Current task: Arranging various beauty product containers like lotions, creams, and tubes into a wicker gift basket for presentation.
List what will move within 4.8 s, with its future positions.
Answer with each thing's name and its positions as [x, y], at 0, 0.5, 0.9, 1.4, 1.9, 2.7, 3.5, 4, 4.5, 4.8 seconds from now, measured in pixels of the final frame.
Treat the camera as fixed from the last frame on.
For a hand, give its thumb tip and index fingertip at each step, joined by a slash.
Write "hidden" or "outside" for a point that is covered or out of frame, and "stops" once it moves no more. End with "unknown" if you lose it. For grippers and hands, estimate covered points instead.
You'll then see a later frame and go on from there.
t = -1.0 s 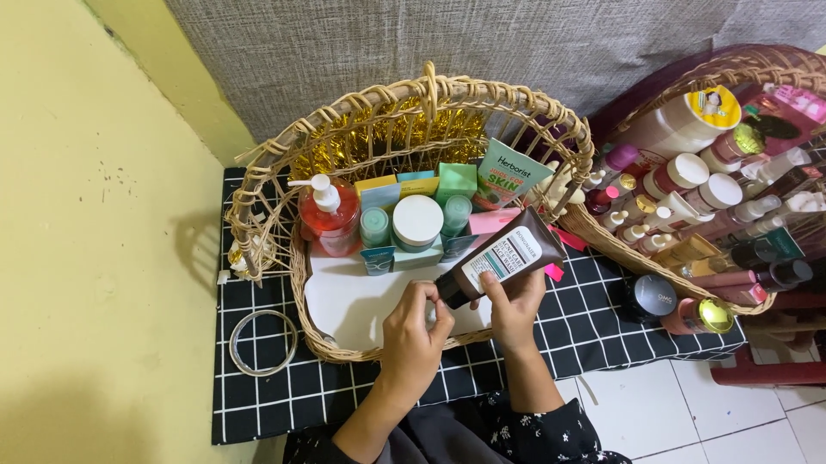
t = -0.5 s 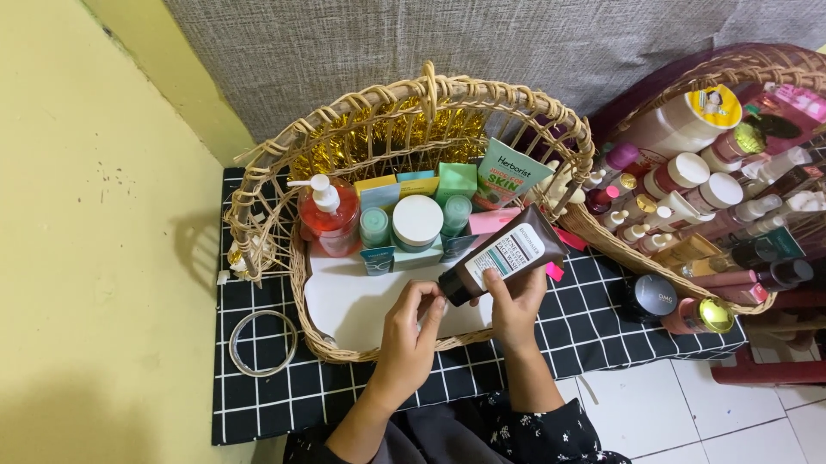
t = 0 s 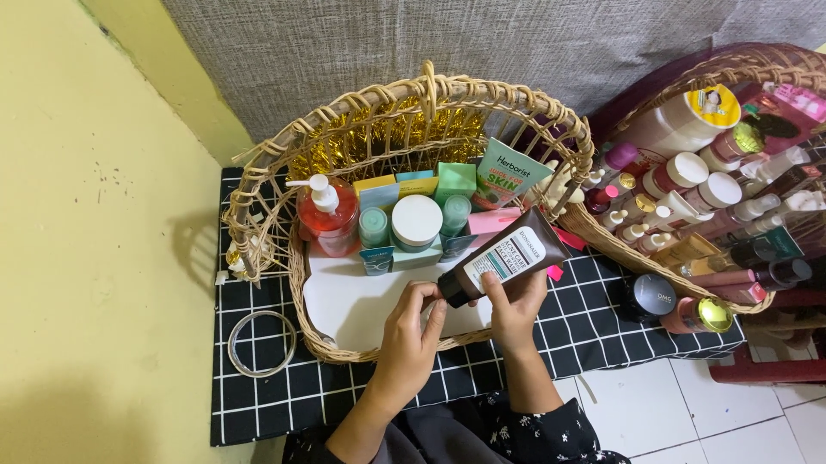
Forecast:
left hand: [441, 302]/[441, 298] [438, 305]/[436, 301] [423, 293]/[426, 295] [446, 306]/[445, 296] [444, 303]/[443, 303] [433, 299]/[434, 303] [418, 317]/[427, 325] [416, 321]/[424, 328] [407, 317]/[413, 319] [382, 318]/[391, 335]
right hand: [490, 273]/[513, 251] [486, 274]/[507, 251] [500, 271]/[519, 244] [495, 270]/[516, 246] [493, 271]/[515, 246] [491, 270]/[511, 245] [504, 265]/[518, 237] [497, 267]/[516, 235] [482, 273]/[506, 242] [474, 276]/[498, 237]

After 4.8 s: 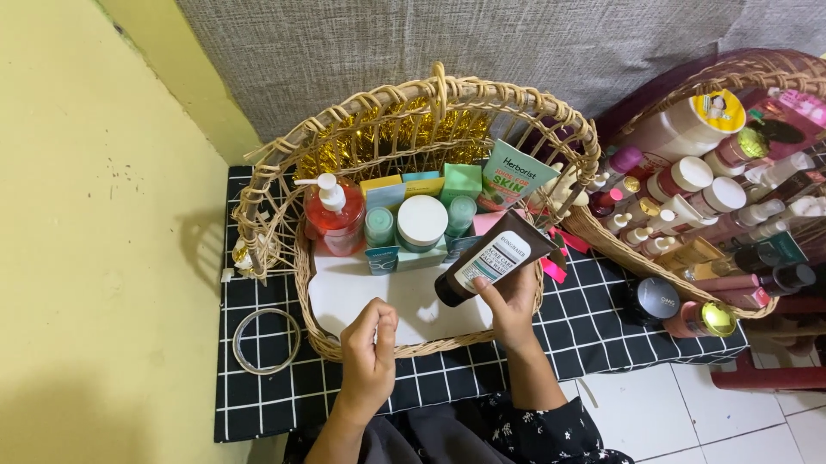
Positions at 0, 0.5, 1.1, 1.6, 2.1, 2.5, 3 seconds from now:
dark brown face wash tube with white label: [494, 259] [450, 277] [409, 300] [406, 306] stops
left hand: [388, 317]/[395, 334] [382, 318]/[383, 307] [349, 312]/[348, 295] [211, 259]/[210, 248] [248, 266]/[229, 234] [248, 262]/[229, 237] [250, 259]/[233, 233]
right hand: [479, 277]/[503, 239] [449, 288]/[453, 259] [405, 313]/[406, 278] [404, 319]/[406, 276] stops

